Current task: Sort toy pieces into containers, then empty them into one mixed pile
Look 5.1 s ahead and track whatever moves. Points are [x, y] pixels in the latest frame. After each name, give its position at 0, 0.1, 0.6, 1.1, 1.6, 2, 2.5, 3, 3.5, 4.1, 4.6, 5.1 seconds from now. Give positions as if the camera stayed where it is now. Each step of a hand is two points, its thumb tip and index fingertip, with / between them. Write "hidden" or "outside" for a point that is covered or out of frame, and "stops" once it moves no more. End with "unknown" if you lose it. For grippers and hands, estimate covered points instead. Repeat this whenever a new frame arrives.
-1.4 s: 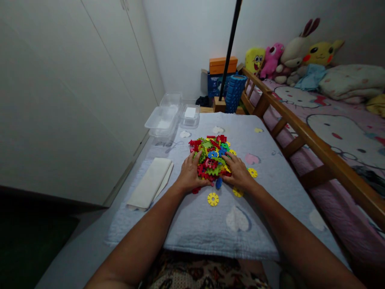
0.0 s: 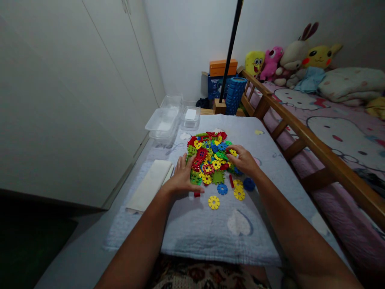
left hand: [203, 191]/[195, 156] [199, 200]/[195, 159] [208, 180]/[199, 155] [194, 163]/[192, 152] [204, 172]/[196, 154] [198, 164]/[191, 155] [193, 161]/[190, 153] [191, 160]/[189, 151] [190, 160]/[188, 151] [195, 164]/[190, 151] [206, 154]/[208, 142] [207, 148]/[202, 141]
right hand: [227, 155]/[225, 150] [234, 158]/[233, 153] [220, 163]/[218, 153] [206, 173]/[209, 154] [227, 158]/[225, 154] [207, 148]/[207, 140] [223, 164]/[218, 163] [204, 162]/[198, 154] [207, 162]/[203, 156] [227, 154]/[224, 153] [238, 148]/[234, 148] [229, 156]/[227, 155]

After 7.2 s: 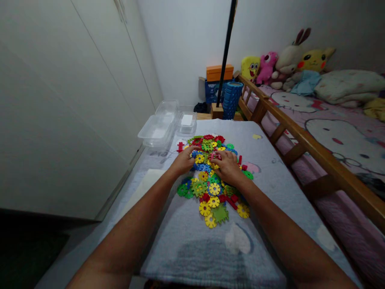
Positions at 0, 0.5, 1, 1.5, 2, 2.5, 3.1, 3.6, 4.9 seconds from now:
left hand: [191, 160]/[200, 150] [192, 158]/[191, 152] [200, 149]/[199, 143] [214, 155]/[211, 142] [214, 177]/[223, 171] [210, 240]/[213, 187] [209, 219]/[199, 176] [221, 212]/[210, 175] [201, 173]/[192, 159]
right hand: [216, 168]/[211, 162] [214, 161]/[219, 167] [240, 155]/[238, 157] [238, 160]/[236, 159] [236, 158]/[235, 155] [218, 152]/[215, 155] [239, 220]/[241, 179] [223, 191]/[220, 173] [216, 137]/[220, 133]

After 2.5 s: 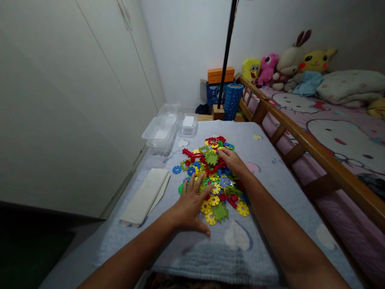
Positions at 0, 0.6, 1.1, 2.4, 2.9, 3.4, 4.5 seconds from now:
left hand: [210, 237]/[213, 186] [209, 217]/[200, 175] [221, 210]/[211, 174] [202, 172]/[193, 159] [203, 172]/[193, 159] [197, 167]/[190, 158] [195, 152]/[188, 146]
right hand: [218, 152]/[215, 155] [239, 218]/[240, 178] [223, 190]/[220, 173] [217, 138]/[220, 134] unknown

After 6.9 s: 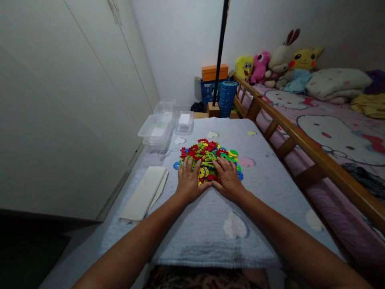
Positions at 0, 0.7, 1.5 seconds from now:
left hand: [211, 184]/[200, 162] [201, 161]/[190, 152] [190, 150]/[189, 148]
right hand: [212, 182]/[211, 163] [220, 158]/[221, 152] [208, 148]/[205, 144]

